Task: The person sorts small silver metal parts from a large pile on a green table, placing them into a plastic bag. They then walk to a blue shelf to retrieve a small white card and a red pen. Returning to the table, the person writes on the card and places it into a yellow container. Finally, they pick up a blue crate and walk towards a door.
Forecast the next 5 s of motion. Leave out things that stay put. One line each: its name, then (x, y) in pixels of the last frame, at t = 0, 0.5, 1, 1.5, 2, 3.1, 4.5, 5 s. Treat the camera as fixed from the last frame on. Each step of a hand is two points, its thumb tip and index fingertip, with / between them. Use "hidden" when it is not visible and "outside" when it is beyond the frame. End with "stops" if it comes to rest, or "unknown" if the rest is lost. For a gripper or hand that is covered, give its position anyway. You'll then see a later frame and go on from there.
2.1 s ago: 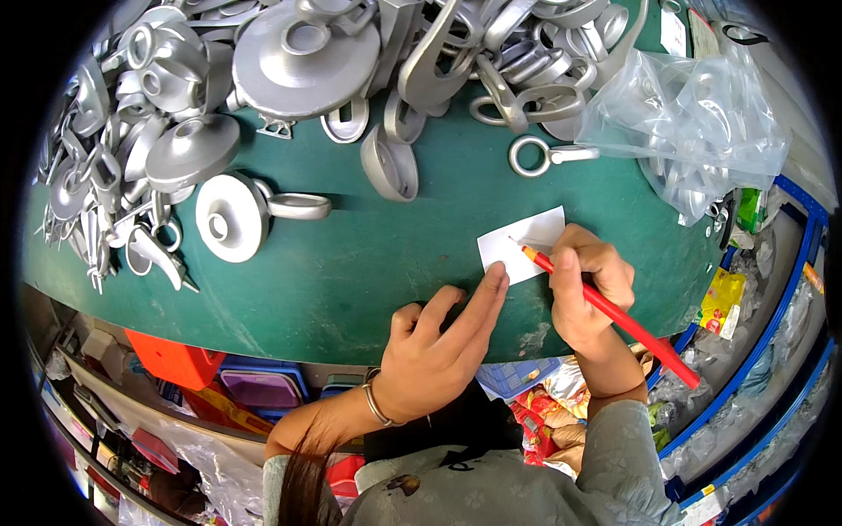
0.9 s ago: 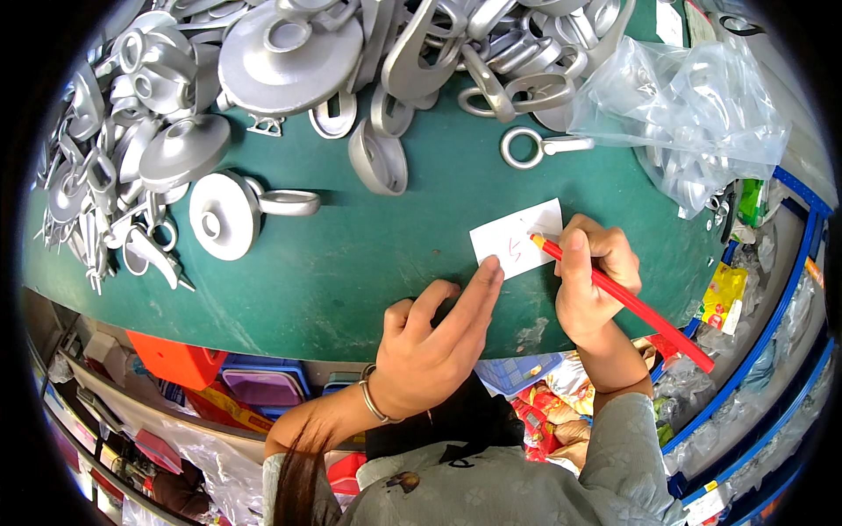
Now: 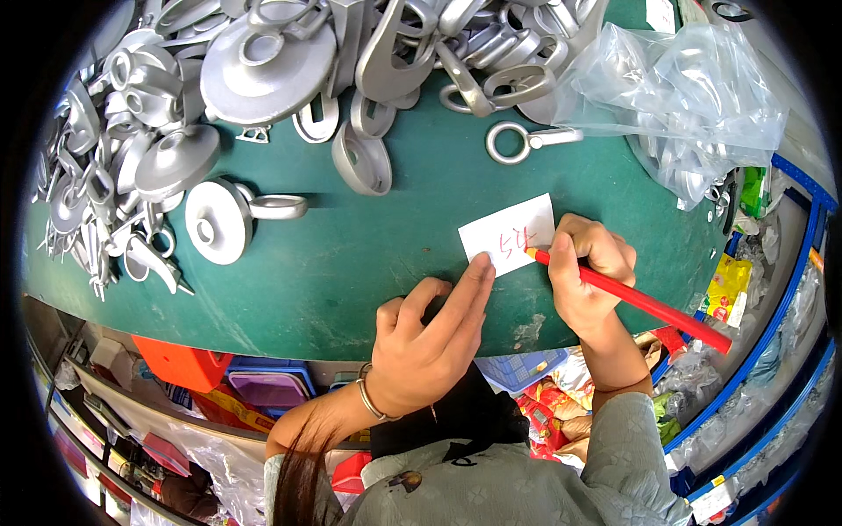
red pencil: (628, 297) (630, 298) (636, 296) (642, 258) (625, 239) hidden hidden hidden
right hand: (551, 231)/(570, 257) (561, 226)/(578, 251) (565, 225)/(579, 250) (592, 207)/(593, 226) (599, 197)/(582, 219) unknown

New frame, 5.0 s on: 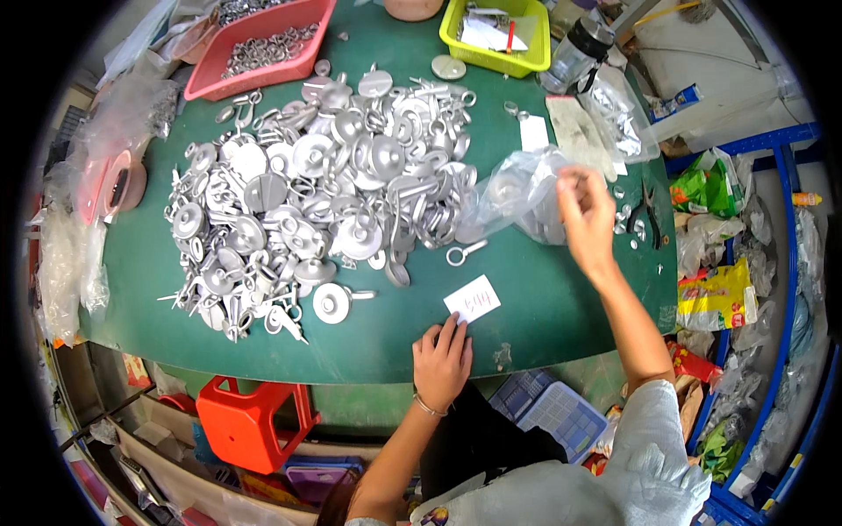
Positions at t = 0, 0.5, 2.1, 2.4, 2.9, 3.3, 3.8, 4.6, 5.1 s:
red pencil: (510, 37) (510, 37) (584, 51) (559, 330) (550, 297) (562, 286) (553, 291) (518, 27) (504, 36)
right hand: (560, 186)/(560, 178) (528, 48)/(535, 45) (544, 37)/(544, 37) (519, 308)/(523, 299) (501, 291)/(502, 296) (525, 277)/(522, 283) (521, 278)/(511, 280) (518, 31)/(535, 36) (497, 312)/(513, 282)

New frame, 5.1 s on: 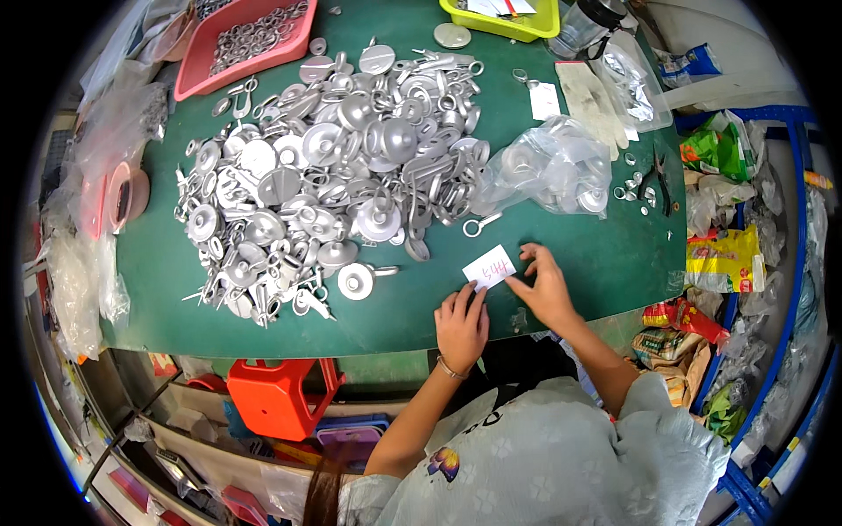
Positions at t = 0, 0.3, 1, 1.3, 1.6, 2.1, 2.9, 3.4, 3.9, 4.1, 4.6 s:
red pencil: (509, 7) (509, 7) (509, 7) (509, 7) (509, 7) (509, 7) (509, 7) (509, 7) outside outside outside
left hand: (482, 309)/(481, 289) (475, 288)/(454, 259) (476, 283)/(470, 261) (495, 281)/(497, 274) (484, 263)/(507, 259) (542, 272)/(557, 263) (576, 292)/(576, 253) (517, 280)/(515, 253) (516, 280)/(513, 255) (503, 280)/(500, 257) (482, 276)/(480, 259)
right hand: (511, 279)/(526, 249) (495, 277)/(518, 256) (491, 278)/(508, 264) (503, 278)/(501, 265) (510, 293)/(500, 275) (538, 300)/(540, 268) (677, 139)/(667, 151) (573, 35)/(575, 16) (506, 7)/(513, 7) outside/(508, 5) outside

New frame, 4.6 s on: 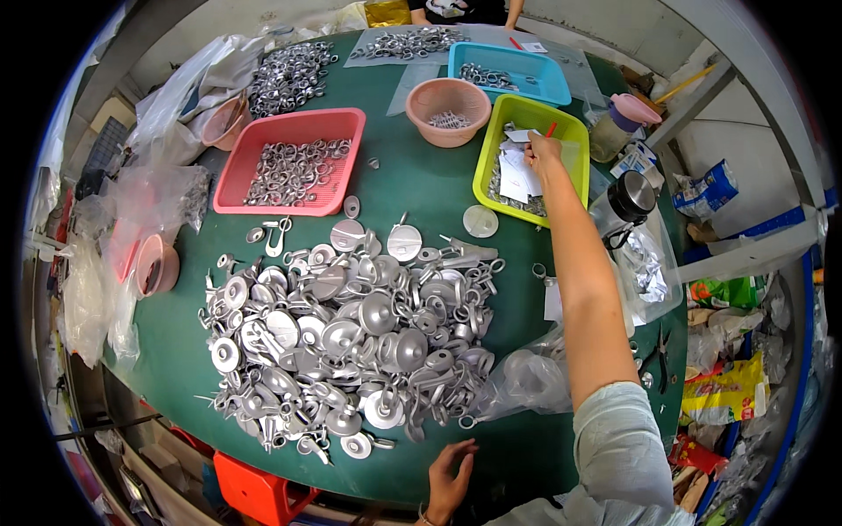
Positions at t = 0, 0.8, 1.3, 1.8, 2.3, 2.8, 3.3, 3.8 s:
red pencil: (547, 135) (524, 290) (520, 350) (540, 370) (523, 391) (503, 402) (578, 156) (555, 442)
white label card with printed back: hidden (475, 313) (488, 371) (498, 401) (476, 417) (465, 405) (439, 408) (478, 462)
spare white printed label card: hidden (474, 314) (492, 371) (501, 405) (494, 420) (481, 414) (542, 156) hidden
left hand: (471, 456)/(472, 442) (448, 358)/(425, 322) (492, 404)/(494, 370) (469, 416)/(488, 399) (457, 433)/(476, 414) (475, 428)/(469, 413) (428, 431)/(424, 404) (463, 462)/(455, 457)
right hand: (527, 136)/(529, 139) (499, 332)/(505, 332) (495, 393)/(497, 388) (510, 396)/(511, 382) (500, 408)/(492, 402) (484, 434)/(485, 417) (564, 164)/(567, 168) (558, 424)/(525, 450)

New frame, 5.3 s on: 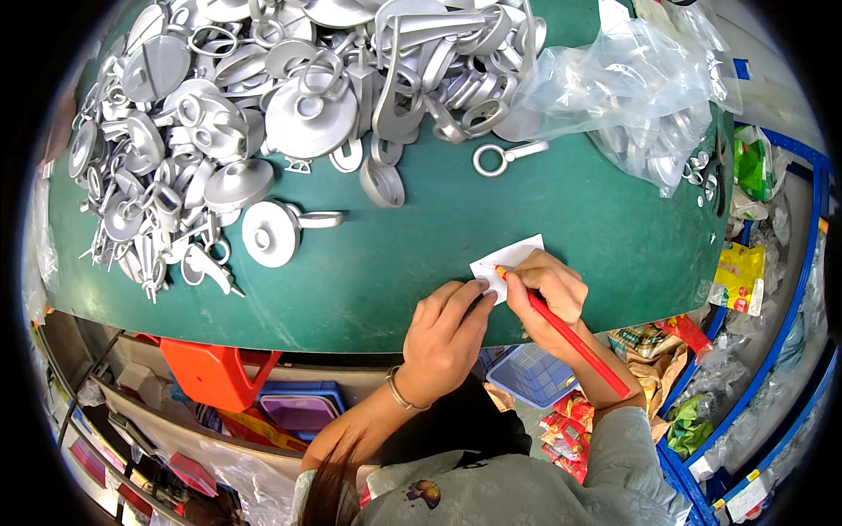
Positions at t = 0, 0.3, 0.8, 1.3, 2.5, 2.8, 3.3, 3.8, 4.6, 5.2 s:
red pencil: (563, 330) (575, 334) (585, 316) (575, 307) (562, 319) (561, 323) (567, 330) (581, 318) (569, 322) (593, 306)
left hand: (480, 315)/(493, 297) (479, 315)/(493, 297) (478, 313)/(490, 297) (455, 317)/(462, 300) (456, 314)/(463, 295) stops
right hand: (506, 273)/(525, 287) (516, 273)/(533, 290) (524, 266)/(538, 281) (502, 270)/(514, 287) (500, 277)/(514, 289) (505, 273)/(519, 286) (509, 276)/(526, 289) (522, 271)/(536, 288) (521, 265)/(534, 285) (533, 264)/(547, 286)

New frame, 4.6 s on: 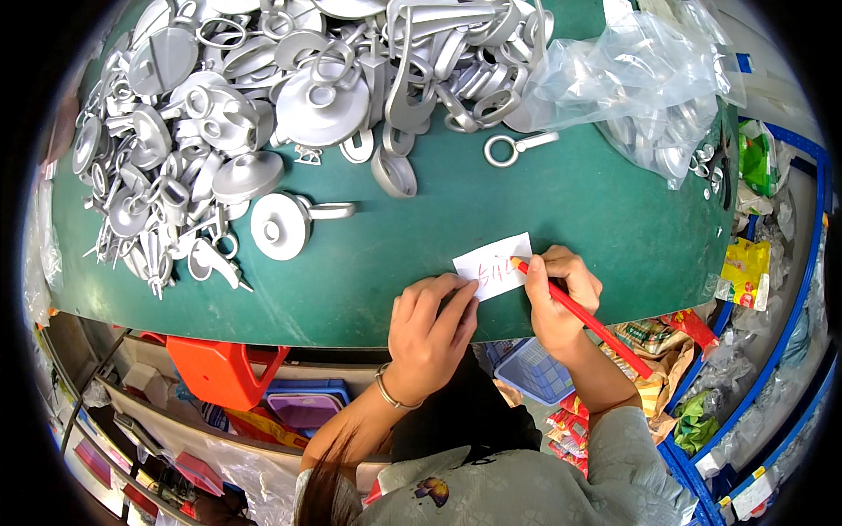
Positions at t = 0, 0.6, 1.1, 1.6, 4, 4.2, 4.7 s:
red pencil: (581, 314) (605, 298) (604, 298) (592, 310) (581, 312) (580, 311) (584, 298)
left hand: (465, 306)/(472, 286) (463, 304)/(473, 284) (476, 299)/(479, 265) (485, 295)/(483, 260) (480, 298)/(486, 261) unknown
right hand: (532, 257)/(546, 277) (544, 257)/(558, 279) (543, 259)/(555, 279) (537, 263)/(549, 280) (514, 271)/(532, 285) (519, 267)/(536, 284) (525, 261)/(536, 280)

